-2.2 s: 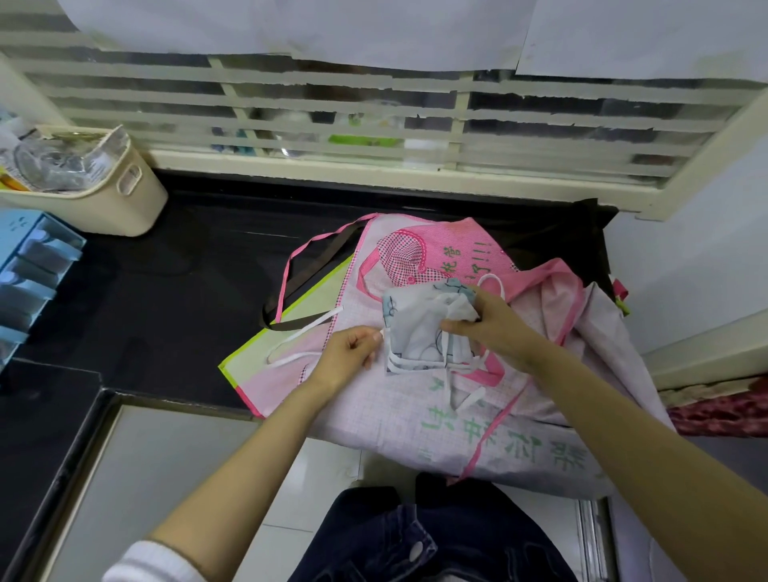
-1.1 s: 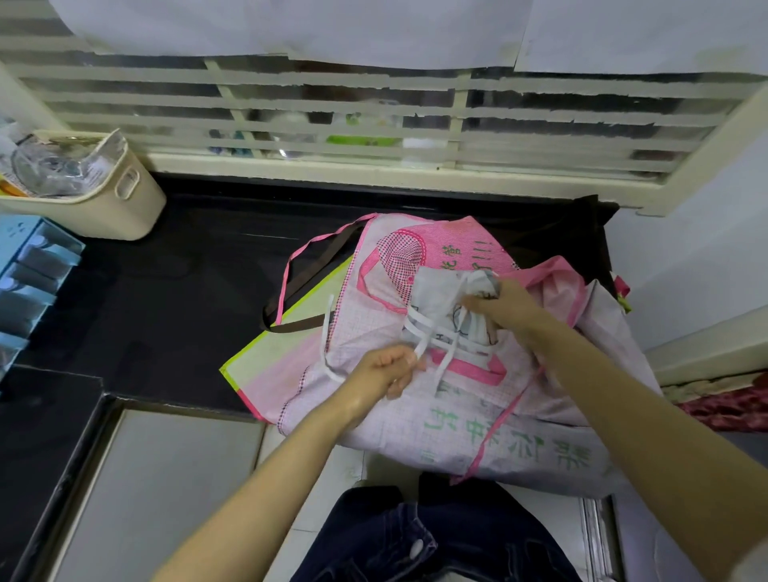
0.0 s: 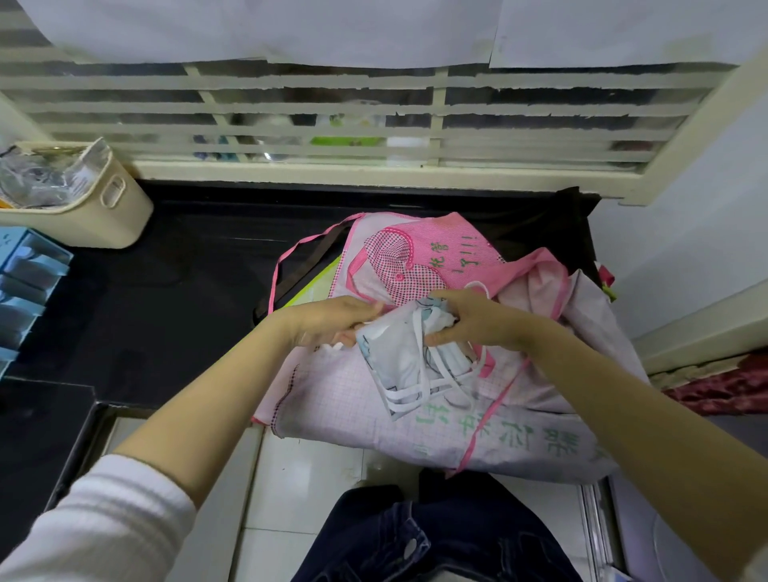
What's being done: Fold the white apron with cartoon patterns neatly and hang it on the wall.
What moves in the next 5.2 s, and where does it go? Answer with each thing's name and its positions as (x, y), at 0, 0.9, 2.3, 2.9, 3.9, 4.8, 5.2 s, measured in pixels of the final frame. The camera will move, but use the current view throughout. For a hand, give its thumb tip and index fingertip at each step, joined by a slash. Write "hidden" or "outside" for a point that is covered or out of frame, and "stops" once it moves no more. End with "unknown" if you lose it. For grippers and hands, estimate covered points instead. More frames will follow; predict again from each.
white cartoon-patterned apron: (415, 355) (403, 322) (408, 383) (392, 392) (395, 395) (412, 365) (411, 353)
left hand: (389, 316)/(384, 336) (390, 301)/(382, 306) (348, 417)/(395, 397) (357, 409)/(388, 400) (362, 405)/(384, 399) (404, 354)/(399, 344) (364, 307)/(366, 318)
right hand: (426, 341)/(426, 324) (437, 332)/(461, 283) (447, 361)/(435, 352) (405, 331)/(412, 340) (406, 370)/(405, 368) (399, 374)/(406, 357) (431, 355)/(439, 361)

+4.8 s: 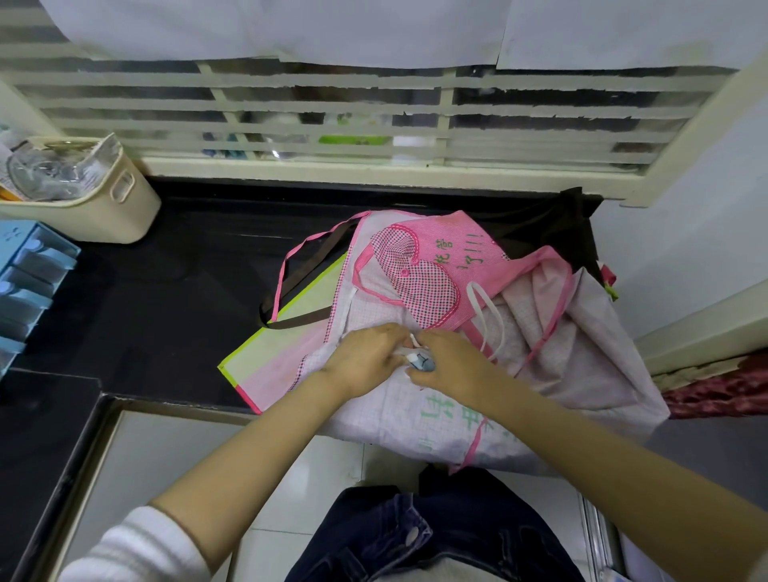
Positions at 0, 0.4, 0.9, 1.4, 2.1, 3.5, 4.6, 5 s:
white cartoon-patterned apron: (418, 359) (417, 347) (429, 314) (461, 300) (458, 332) (446, 365) (453, 385) (456, 390)
left hand: (410, 348)/(406, 339) (371, 302)/(372, 313) (351, 281)/(357, 275) (394, 340)/(394, 350) (383, 259)/(393, 280) (442, 382)/(422, 365) (458, 363)/(453, 354) (458, 356)/(479, 317)
right hand: (405, 367)/(412, 352) (436, 349)/(445, 355) (451, 312)/(479, 313) (477, 296)/(499, 305) (468, 330)/(497, 327) (447, 338)/(468, 346) (477, 352)/(482, 362) (478, 356)/(472, 351)

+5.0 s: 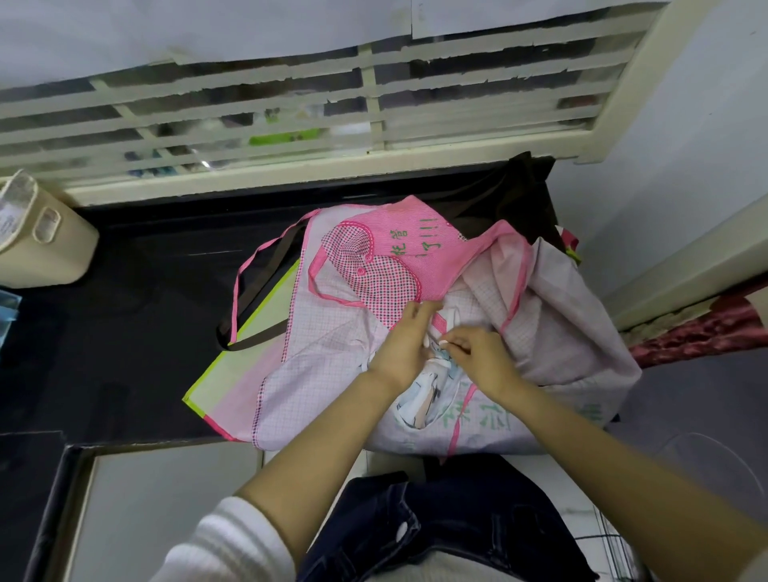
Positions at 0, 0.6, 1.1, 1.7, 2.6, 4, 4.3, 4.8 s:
white cartoon-patterned apron: (426, 384) (417, 395) (416, 396) (422, 393) (391, 368) (380, 377) (381, 378) (387, 378)
left hand: (423, 349)/(439, 306) (430, 361)/(446, 327) (418, 344)/(430, 329) (432, 349)/(431, 342) (353, 339)/(355, 343) (354, 350)/(360, 354) (371, 352)/(381, 359) (378, 352)/(386, 362)
right hand: (444, 346)/(438, 341) (433, 356)/(435, 367) (432, 349)/(442, 352) (440, 360)/(451, 371) (375, 325)/(367, 324) (381, 348)/(378, 347) (382, 353)/(372, 350) (382, 340)/(374, 353)

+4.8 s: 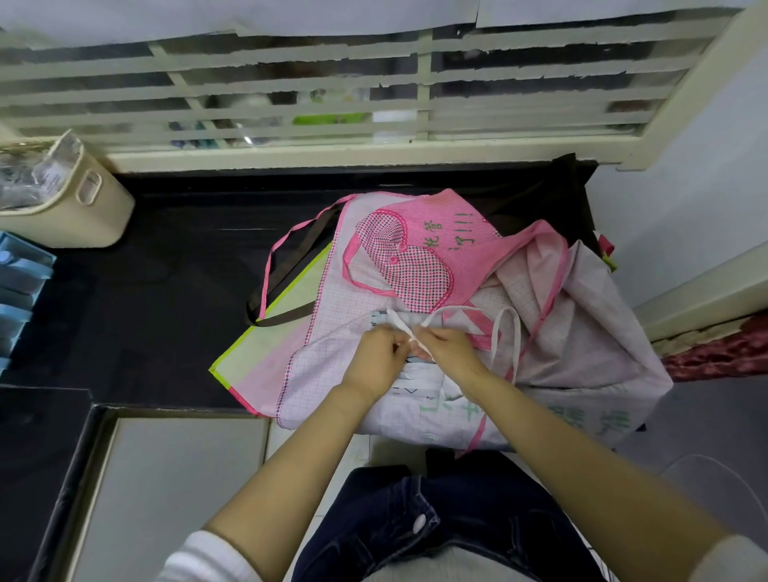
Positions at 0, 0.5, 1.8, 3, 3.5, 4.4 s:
white cartoon-patterned apron: (415, 366) (413, 362) (415, 350) (417, 377) (410, 382) (413, 389)
left hand: (408, 339)/(415, 350) (412, 337)/(407, 353) (380, 332)/(390, 341) (416, 346)/(430, 352) (408, 340)/(417, 352) (425, 335)/(427, 339)
right hand: (413, 328)/(404, 340) (411, 344)/(413, 349) (456, 336)/(451, 352) (442, 310)/(458, 322) (421, 348)/(412, 347) (412, 355)/(412, 371)

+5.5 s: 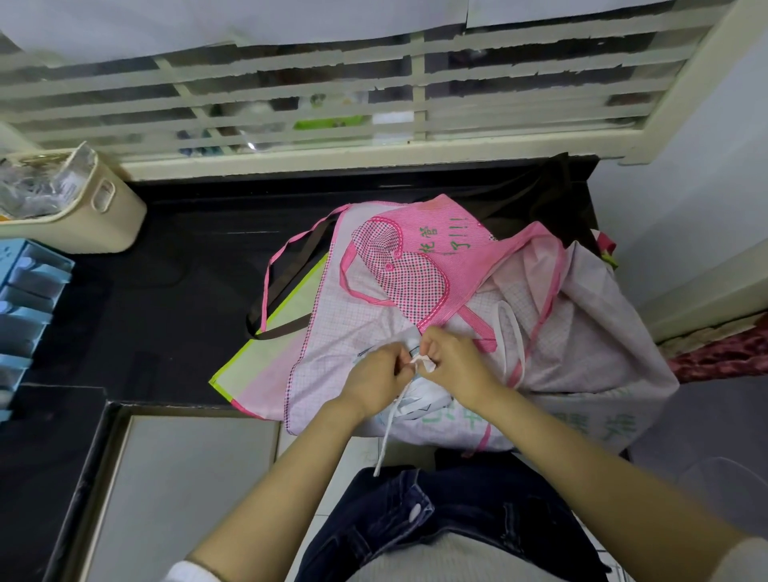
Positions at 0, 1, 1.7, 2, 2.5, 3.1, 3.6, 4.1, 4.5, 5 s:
white cartoon-patterned apron: (413, 383) (417, 374) (426, 320) (419, 331) (400, 327) (425, 335) (471, 182) outside outside outside
left hand: (411, 364)/(406, 369) (385, 359)/(389, 358) (405, 315)/(403, 321) (395, 315)/(388, 320) (372, 317)/(360, 321) (475, 259)/(471, 232) (376, 127)/(386, 131) outside outside unknown
right hand: (417, 364)/(421, 355) (450, 349)/(454, 358) (458, 307)/(460, 308) (456, 308)/(452, 305) (468, 330)/(465, 305) (479, 204)/(467, 217) (471, 39)/(484, 38) outside unknown

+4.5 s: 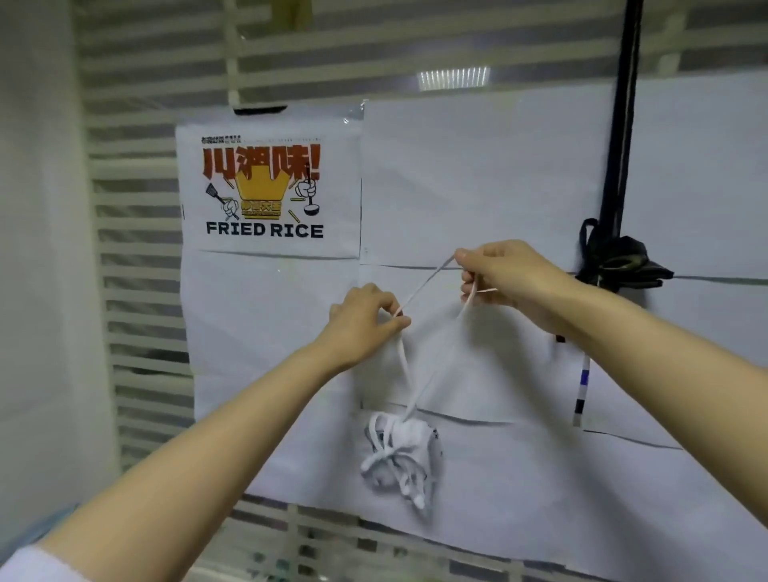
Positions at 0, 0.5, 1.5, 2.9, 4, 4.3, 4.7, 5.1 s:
white cartoon-patterned apron: (402, 457) (492, 434) (252, 271) (263, 231) (302, 248) (302, 248) (302, 248) hidden
left hand: (408, 314)/(398, 319) (334, 281)/(339, 223) (257, 126)/(266, 74) (271, 100)/(276, 60) (257, 290)/(255, 253) (310, 462)/(311, 437) outside outside
right hand: (454, 250)/(459, 272) (435, 209)/(437, 230) (315, 87)/(312, 107) (293, 52)/(292, 13) (426, 273)/(402, 247) (465, 371)/(453, 358) outside outside

